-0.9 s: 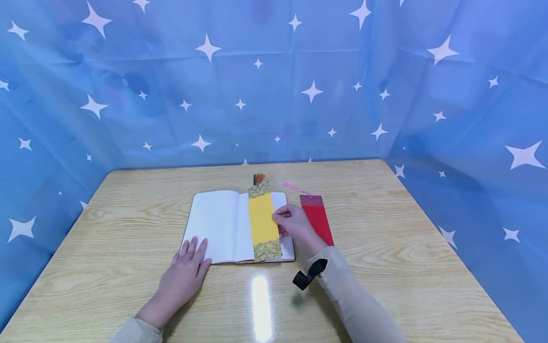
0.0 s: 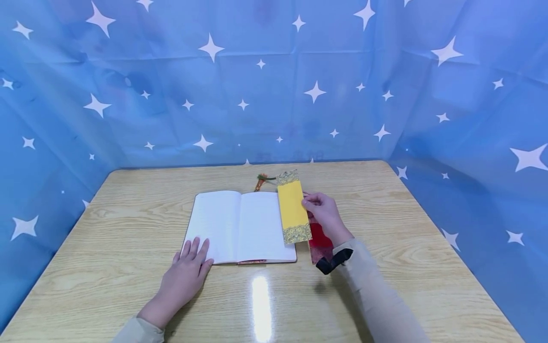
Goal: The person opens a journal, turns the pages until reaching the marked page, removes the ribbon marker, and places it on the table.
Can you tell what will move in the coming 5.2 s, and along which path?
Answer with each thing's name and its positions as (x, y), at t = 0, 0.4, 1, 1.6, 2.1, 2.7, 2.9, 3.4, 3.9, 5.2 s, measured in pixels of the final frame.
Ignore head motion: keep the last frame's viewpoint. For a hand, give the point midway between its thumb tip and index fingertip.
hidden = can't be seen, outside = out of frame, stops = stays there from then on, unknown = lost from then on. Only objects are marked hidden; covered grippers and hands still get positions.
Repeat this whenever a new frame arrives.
yellow bookmark with green tassel: (293, 205) (303, 201) (322, 208) (335, 214) (343, 222) stops
right hand: (309, 201) (321, 196) (341, 204) (356, 210) (362, 217) (366, 222) (366, 221) (354, 217) (331, 220) (293, 242)

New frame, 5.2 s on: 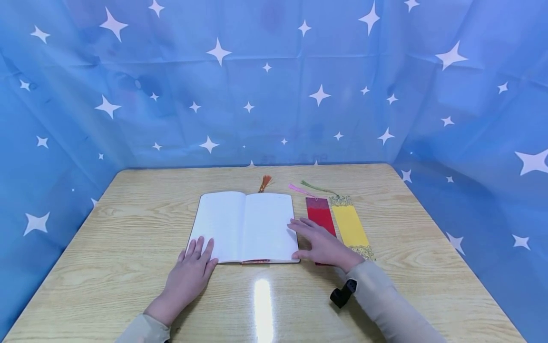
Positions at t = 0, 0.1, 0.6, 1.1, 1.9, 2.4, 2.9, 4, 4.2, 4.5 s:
right hand: (297, 242) (296, 242) (294, 243) (293, 234) (272, 223) (262, 222) (268, 220) (293, 238) (294, 240) (295, 244)

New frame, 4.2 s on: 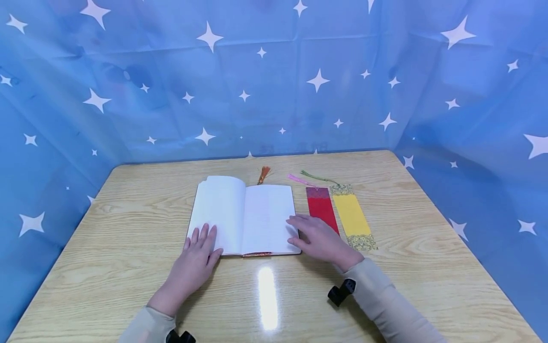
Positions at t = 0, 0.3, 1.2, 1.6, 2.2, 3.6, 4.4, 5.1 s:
right hand: (294, 233) (296, 236) (296, 240) (294, 239) (293, 235) (275, 227) stops

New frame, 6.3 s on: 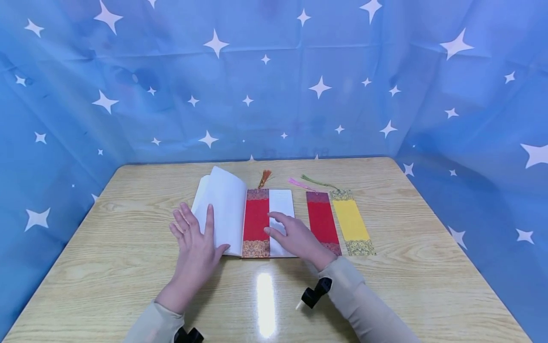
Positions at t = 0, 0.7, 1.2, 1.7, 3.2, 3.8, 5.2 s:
red bookmark with orange tassel: (256, 221) (256, 221) (257, 222) (257, 222) (264, 216) (282, 206) (330, 200)
left hand: (225, 229) (226, 234) (225, 240) (226, 241) unknown
right hand: (273, 223) (276, 217) (274, 214) (273, 215) (278, 209) (297, 198) (346, 190)

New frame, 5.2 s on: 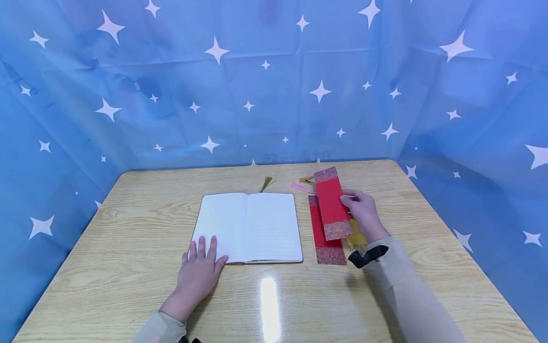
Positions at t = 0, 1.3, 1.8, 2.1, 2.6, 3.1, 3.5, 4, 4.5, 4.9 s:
red bookmark with orange tassel: (331, 203) (369, 214) (380, 221) (386, 224) (387, 227) (388, 229) stops
right hand: (349, 193) (384, 204) (394, 209) (398, 211) (398, 218) (398, 218) (387, 212) (361, 210) (333, 218) (313, 227)

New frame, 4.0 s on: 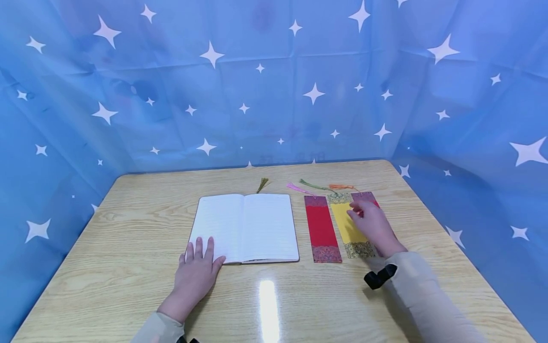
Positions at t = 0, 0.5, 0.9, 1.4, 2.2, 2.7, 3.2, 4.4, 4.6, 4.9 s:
right hand: (356, 209) (328, 217) (309, 226) (292, 240) (289, 238) (281, 230) (272, 226) (287, 230) (287, 232) (290, 237)

